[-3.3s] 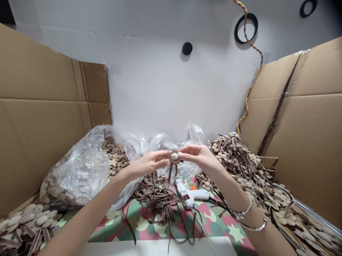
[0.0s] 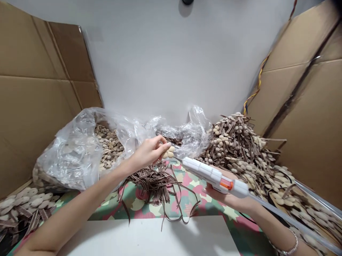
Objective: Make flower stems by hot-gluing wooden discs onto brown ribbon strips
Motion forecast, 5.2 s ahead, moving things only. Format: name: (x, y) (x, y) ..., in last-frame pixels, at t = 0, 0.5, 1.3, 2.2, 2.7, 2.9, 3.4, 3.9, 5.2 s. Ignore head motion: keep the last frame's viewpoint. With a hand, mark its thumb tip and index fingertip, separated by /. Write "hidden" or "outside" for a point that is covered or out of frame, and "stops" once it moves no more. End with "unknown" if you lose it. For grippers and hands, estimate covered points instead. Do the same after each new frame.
white hot glue gun: (216, 178) (209, 175) (209, 176) (209, 174) (210, 175) (210, 175) (204, 169) (199, 181) (196, 183)
beige disc flower: (169, 151) (173, 154) (174, 155) (174, 154) (172, 154) (172, 154) (171, 154) (164, 144) (155, 160)
left hand: (171, 145)/(168, 150) (174, 148)/(171, 153) (175, 149)/(172, 153) (175, 149)/(172, 154) (174, 147)/(170, 152) (174, 147)/(170, 152) (173, 144)/(170, 150) (163, 143)/(165, 142) (153, 157)/(153, 161)
right hand: (207, 190)/(204, 182) (202, 186)/(202, 183) (201, 187)/(201, 185) (201, 185)/(207, 188) (202, 186)/(208, 188) (202, 186)/(208, 189) (204, 181)/(207, 180) (218, 185)/(204, 177) (162, 151)/(157, 147)

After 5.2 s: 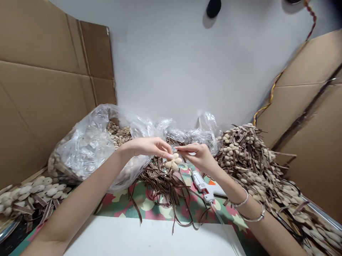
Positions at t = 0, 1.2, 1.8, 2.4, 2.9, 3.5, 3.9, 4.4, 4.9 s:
beige disc flower: (174, 161) (179, 165) (187, 167) (188, 169) (193, 168) (196, 170) (197, 171) (198, 169) (199, 169)
left hand: (173, 159)/(171, 162) (179, 163)/(173, 167) (186, 164)/(182, 169) (187, 165)/(184, 170) (192, 165)/(188, 171) (194, 167)/(192, 172) (195, 167)/(193, 172) (196, 166)/(195, 170) (199, 166)/(195, 172)
right hand: (179, 153)/(174, 148) (181, 160)/(177, 156) (186, 157)/(180, 153) (183, 155)/(181, 157) (185, 153)/(184, 155) (187, 149)/(187, 148) (189, 149)/(187, 144) stops

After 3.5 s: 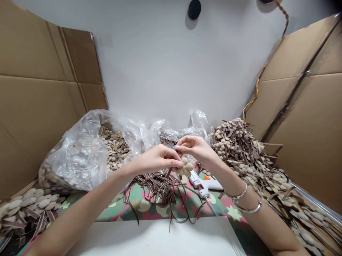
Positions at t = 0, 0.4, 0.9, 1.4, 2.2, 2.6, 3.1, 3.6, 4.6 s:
beige disc flower: (185, 167) (187, 168) (188, 166) (189, 166) (189, 165) (188, 163) (173, 139) (178, 141) (179, 142)
brown ribbon strip: (178, 165) (178, 165) (179, 165) (180, 164) (179, 164) (179, 168) (194, 159) (186, 165) (185, 166)
left hand: (183, 164)/(183, 170) (184, 165)/(184, 170) (185, 163)/(185, 168) (187, 163)/(185, 170) (186, 163)/(184, 169) (185, 160)/(184, 166) (172, 139)/(171, 145) (176, 145)/(175, 149) (179, 148)/(182, 138)
right hand: (176, 148)/(177, 147) (178, 147)/(177, 144) (179, 146)/(177, 144) (180, 146)/(178, 144) (179, 148)/(176, 147) (177, 151)/(174, 152) (194, 145)/(192, 142) (182, 150)/(192, 146) (181, 151)/(192, 148)

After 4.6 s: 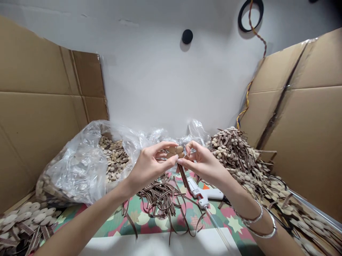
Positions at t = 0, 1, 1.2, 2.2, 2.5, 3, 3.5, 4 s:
brown ribbon strip: (183, 174) (182, 169) (183, 169) (182, 169) (186, 172) (181, 168) (178, 170) (175, 172)
left hand: (177, 157)/(180, 147) (176, 156)/(177, 148) (176, 157)/(177, 149) (176, 156)/(176, 150) (175, 156)/(175, 150) (178, 161)/(181, 155) (174, 148)/(182, 157) (175, 150)/(182, 157)
right hand: (178, 160)/(189, 157) (185, 160)/(180, 158) (185, 160)/(181, 159) (180, 162)/(179, 159) (181, 164)/(180, 159) (182, 157)/(180, 159) (176, 161)/(169, 156) (180, 154)/(177, 155)

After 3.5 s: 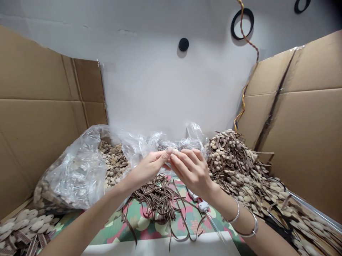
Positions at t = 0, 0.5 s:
beige disc flower: (172, 153) (173, 160)
right hand: (175, 164)/(168, 160) (179, 157)/(176, 158)

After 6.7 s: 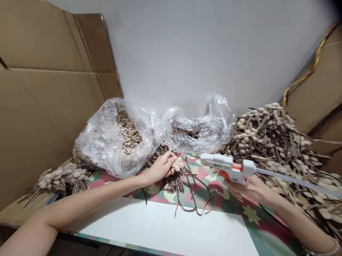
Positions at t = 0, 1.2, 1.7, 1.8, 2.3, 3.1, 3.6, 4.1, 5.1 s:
beige disc flower: (177, 164) (183, 159) (181, 162) stops
left hand: (178, 157)/(176, 163) (178, 160)/(179, 161) (178, 161)/(183, 158) (178, 161)/(183, 158) (181, 159)/(184, 160) (181, 160)/(183, 160) (180, 159)/(183, 159) (179, 158)/(181, 157) (181, 160)/(183, 160)

